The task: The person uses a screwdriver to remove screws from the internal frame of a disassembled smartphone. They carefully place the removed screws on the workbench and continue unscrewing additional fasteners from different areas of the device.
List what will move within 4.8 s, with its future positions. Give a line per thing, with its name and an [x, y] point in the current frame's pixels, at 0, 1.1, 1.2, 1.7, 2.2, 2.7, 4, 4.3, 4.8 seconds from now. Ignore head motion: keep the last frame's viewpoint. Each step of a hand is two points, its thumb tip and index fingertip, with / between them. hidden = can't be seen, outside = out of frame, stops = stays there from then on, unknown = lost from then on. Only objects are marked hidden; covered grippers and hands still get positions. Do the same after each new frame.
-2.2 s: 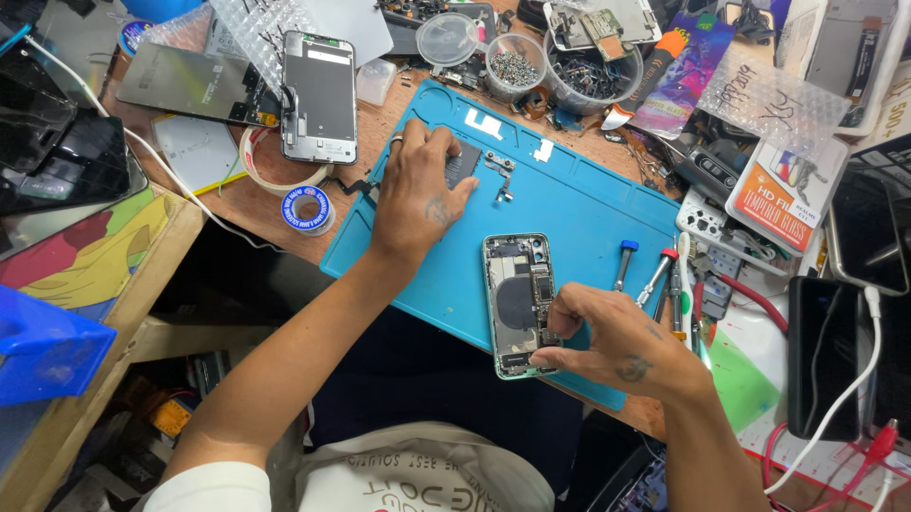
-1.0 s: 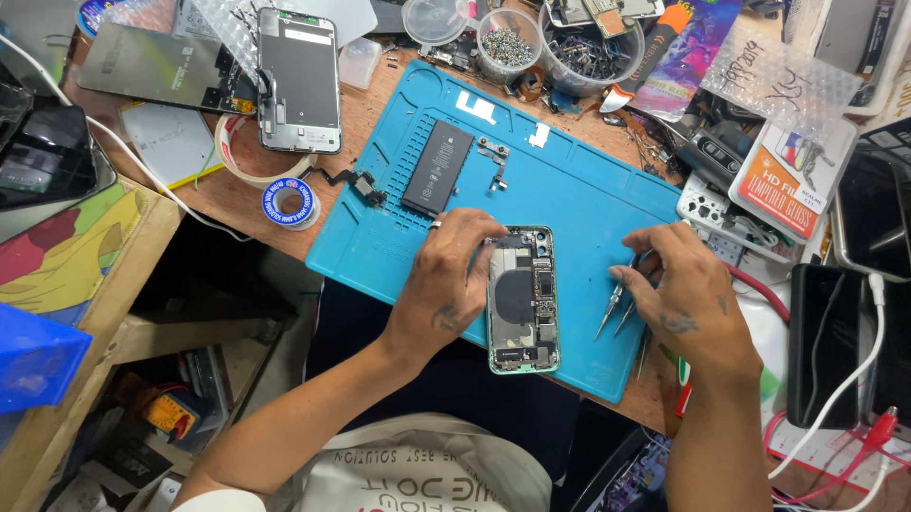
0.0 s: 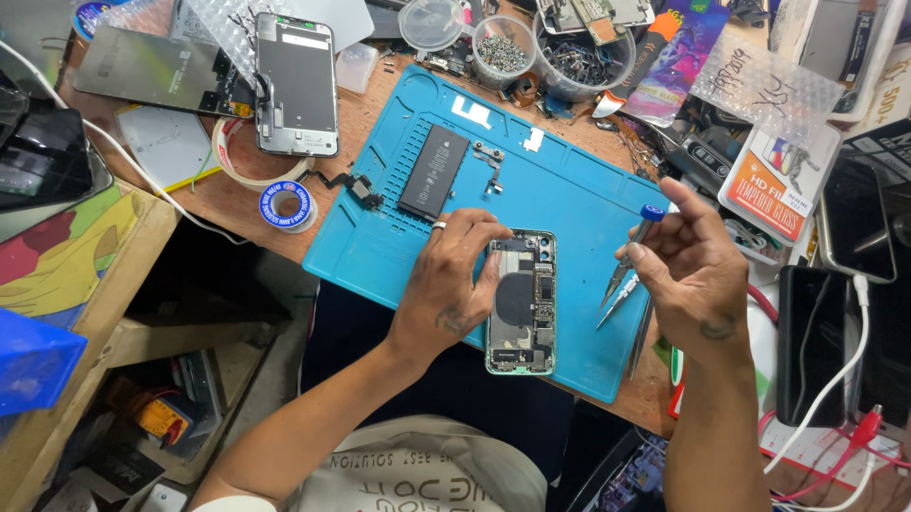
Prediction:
red-capped precision screwdriver: [625, 292] [625, 292] [625, 292] [643, 290] [665, 260] [606, 262] [553, 313] [554, 308] [561, 300]
blue-capped precision screwdriver: [626, 257] [599, 277] stops
left hand: [493, 262]/[504, 239] [491, 263]/[500, 243] [492, 261]/[501, 243] [482, 253]/[496, 235] [494, 267]/[500, 246] [508, 308]/[508, 299] [499, 285]/[501, 275] stops
right hand: [630, 247]/[662, 183] [691, 236]/[698, 219] [704, 248]/[709, 232] [631, 281]/[659, 252] [663, 271]/[724, 215] [619, 273]/[655, 206] [587, 313]/[570, 261] [585, 297]/[565, 250] [586, 289]/[567, 247]

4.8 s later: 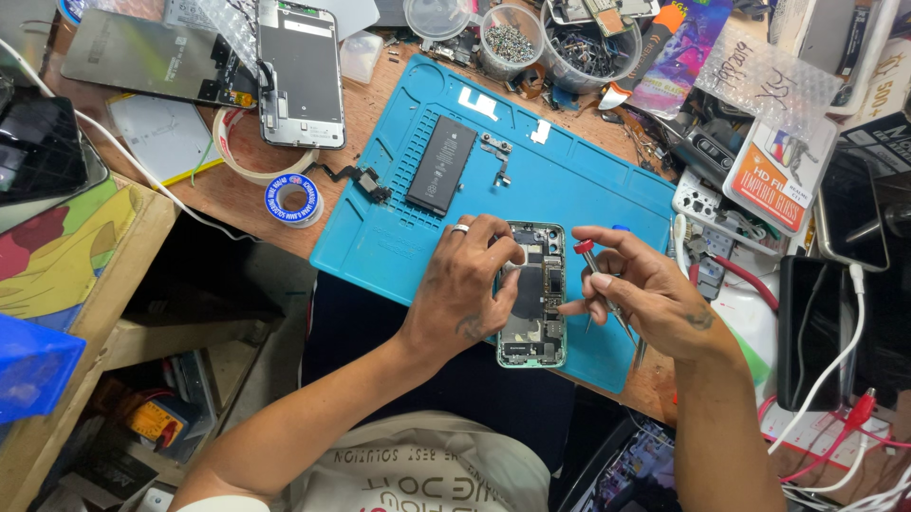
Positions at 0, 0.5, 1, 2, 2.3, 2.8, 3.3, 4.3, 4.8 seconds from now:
red-capped precision screwdriver: [604, 290] [603, 289] [604, 290] [611, 285] [615, 297] [617, 305] [617, 308] [624, 300] [629, 289]
left hand: [514, 276]/[514, 262] [515, 277]/[515, 263] [522, 297]/[527, 286] [550, 386]/[560, 334] [547, 385]/[555, 336] [548, 382]/[558, 334] [549, 383]/[556, 335] [549, 382]/[557, 334] [546, 380]/[554, 320]
right hand: [595, 280]/[574, 237] [592, 278]/[572, 235] [593, 283]/[572, 238] [610, 285]/[590, 250] [614, 289]/[586, 265] [617, 298]/[585, 272] [615, 301]/[585, 277] [623, 295]/[595, 264] [623, 273]/[618, 239]

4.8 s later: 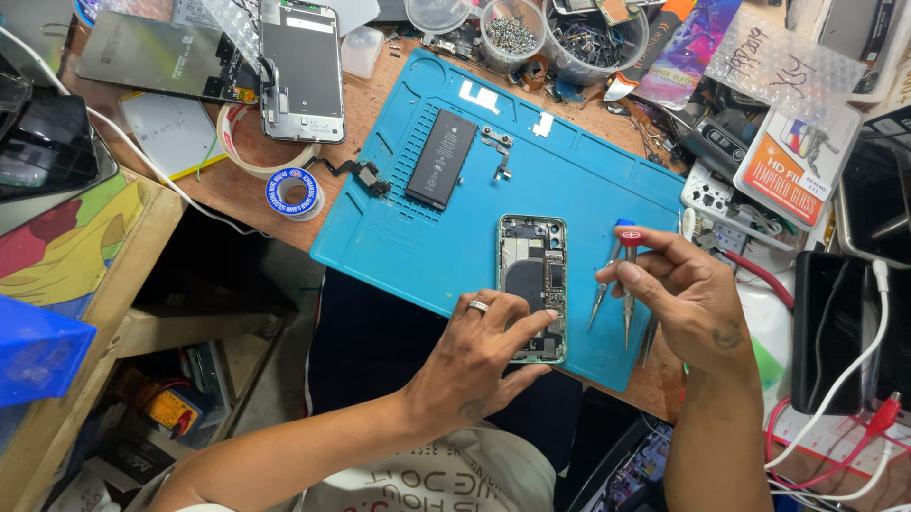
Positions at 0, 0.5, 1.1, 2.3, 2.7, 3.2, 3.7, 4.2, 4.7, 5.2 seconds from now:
red-capped precision screwdriver: [629, 284] [639, 269] [627, 277] [655, 269] [602, 329] [587, 324] [584, 322] [576, 323] [581, 325] [583, 329]
left hand: [543, 375]/[551, 315] [539, 380]/[533, 327] stops
right hand: [623, 269]/[619, 234] [622, 254]/[652, 210] [637, 250]/[651, 233] [660, 254]/[693, 205] [605, 323]/[649, 297] [586, 321]/[618, 295] [579, 318]/[616, 294] [565, 327]/[587, 295] [579, 327]/[603, 310] [592, 331]/[602, 314]

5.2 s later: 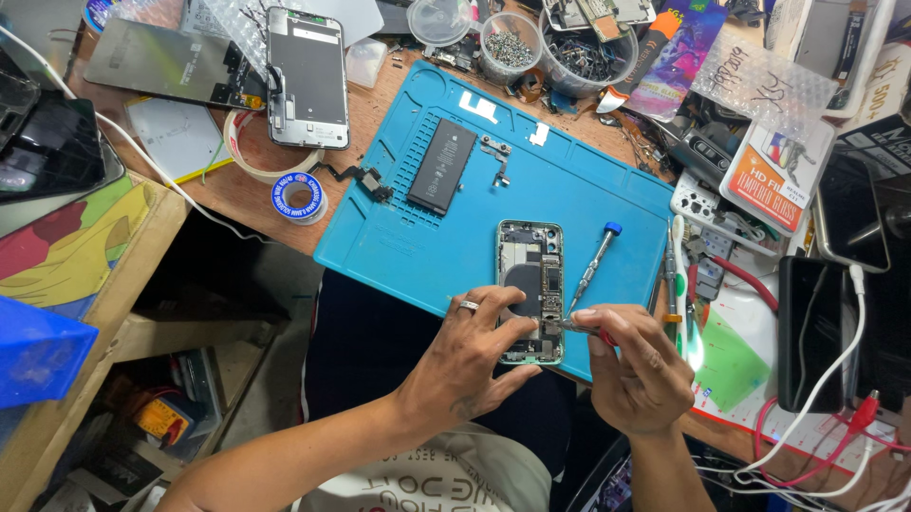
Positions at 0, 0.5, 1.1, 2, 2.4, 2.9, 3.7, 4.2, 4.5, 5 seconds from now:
red-capped precision screwdriver: [584, 329] [582, 331] [582, 331] [589, 322] [596, 321] [602, 324] [645, 253] [650, 255] [653, 258] [681, 256]
blue-capped precision screwdriver: [591, 267] [591, 267] [591, 267] [591, 267] [591, 267] [591, 267] [591, 267] [619, 282] [636, 300] [628, 288]
left hand: [534, 377]/[531, 326] [534, 378]/[532, 327] [534, 378]/[531, 328] [534, 379]/[533, 327] [528, 343]/[531, 314] [538, 330]/[533, 319] [535, 324]/[531, 318] [533, 323]/[535, 312] [540, 323]/[536, 315] [566, 279]/[560, 273]
right hand: [591, 331]/[601, 313] [576, 340]/[606, 322] [580, 338]/[605, 321] [584, 331]/[623, 303] [596, 330]/[640, 303] [602, 327]/[656, 302] [639, 258]/[689, 222] [645, 254]/[685, 215] [645, 257]/[695, 218] [675, 252]/[733, 225]

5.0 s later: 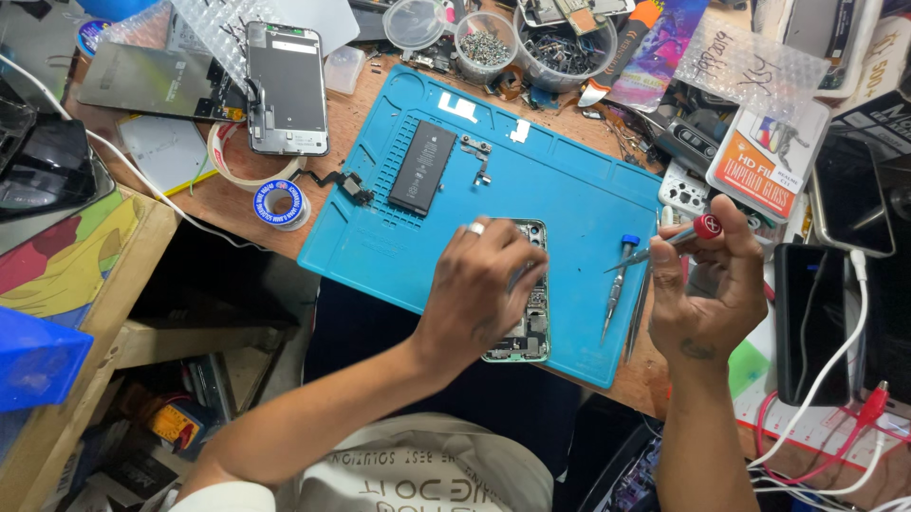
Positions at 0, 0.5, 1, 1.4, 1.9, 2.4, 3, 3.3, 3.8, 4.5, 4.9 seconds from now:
red-capped precision screwdriver: [662, 246] [662, 241] [663, 239] [663, 238] [658, 241] [651, 241] [649, 243] [647, 242] [646, 243] [633, 275] [632, 277]
left hand: [542, 273]/[536, 267] [567, 141]/[579, 144] [560, 152]/[566, 153] [543, 154]/[565, 143] [529, 307]/[526, 292] [524, 326]/[524, 311] [533, 319]/[521, 311] [532, 320]/[521, 311] [533, 318]/[521, 313] [528, 345]/[526, 306] [521, 344]/[508, 270]
right hand: [656, 243]/[712, 212] [649, 242]/[707, 199] [647, 241]/[701, 207] [652, 239]/[706, 206] [648, 240]/[703, 203] [644, 239]/[696, 202] [638, 243]/[690, 202] [636, 242]/[686, 206] [634, 244]/[684, 206] [645, 266]/[640, 213] [646, 266]/[640, 214]

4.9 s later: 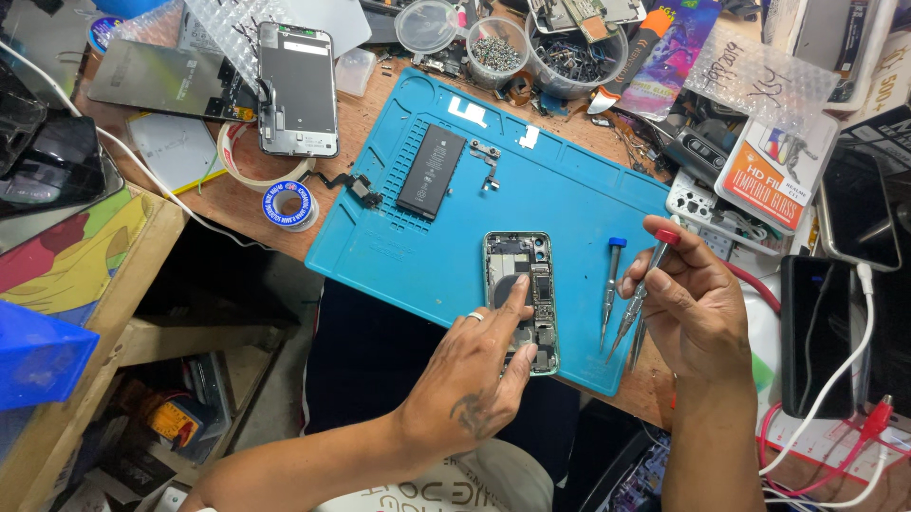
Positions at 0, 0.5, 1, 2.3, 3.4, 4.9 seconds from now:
red-capped precision screwdriver: [641, 289] [612, 329] [608, 333] [602, 333] [595, 325] [594, 327]
left hand: [529, 354]/[516, 279] [527, 365]/[515, 295] [533, 375]/[518, 306] [523, 361]/[514, 303] [529, 337]/[540, 312] [538, 328]/[542, 327]
right hand: [655, 279]/[650, 226] [615, 314]/[591, 268] [610, 316]/[585, 272] [601, 311]/[584, 269] [594, 310]/[580, 265] [592, 311]/[581, 265]

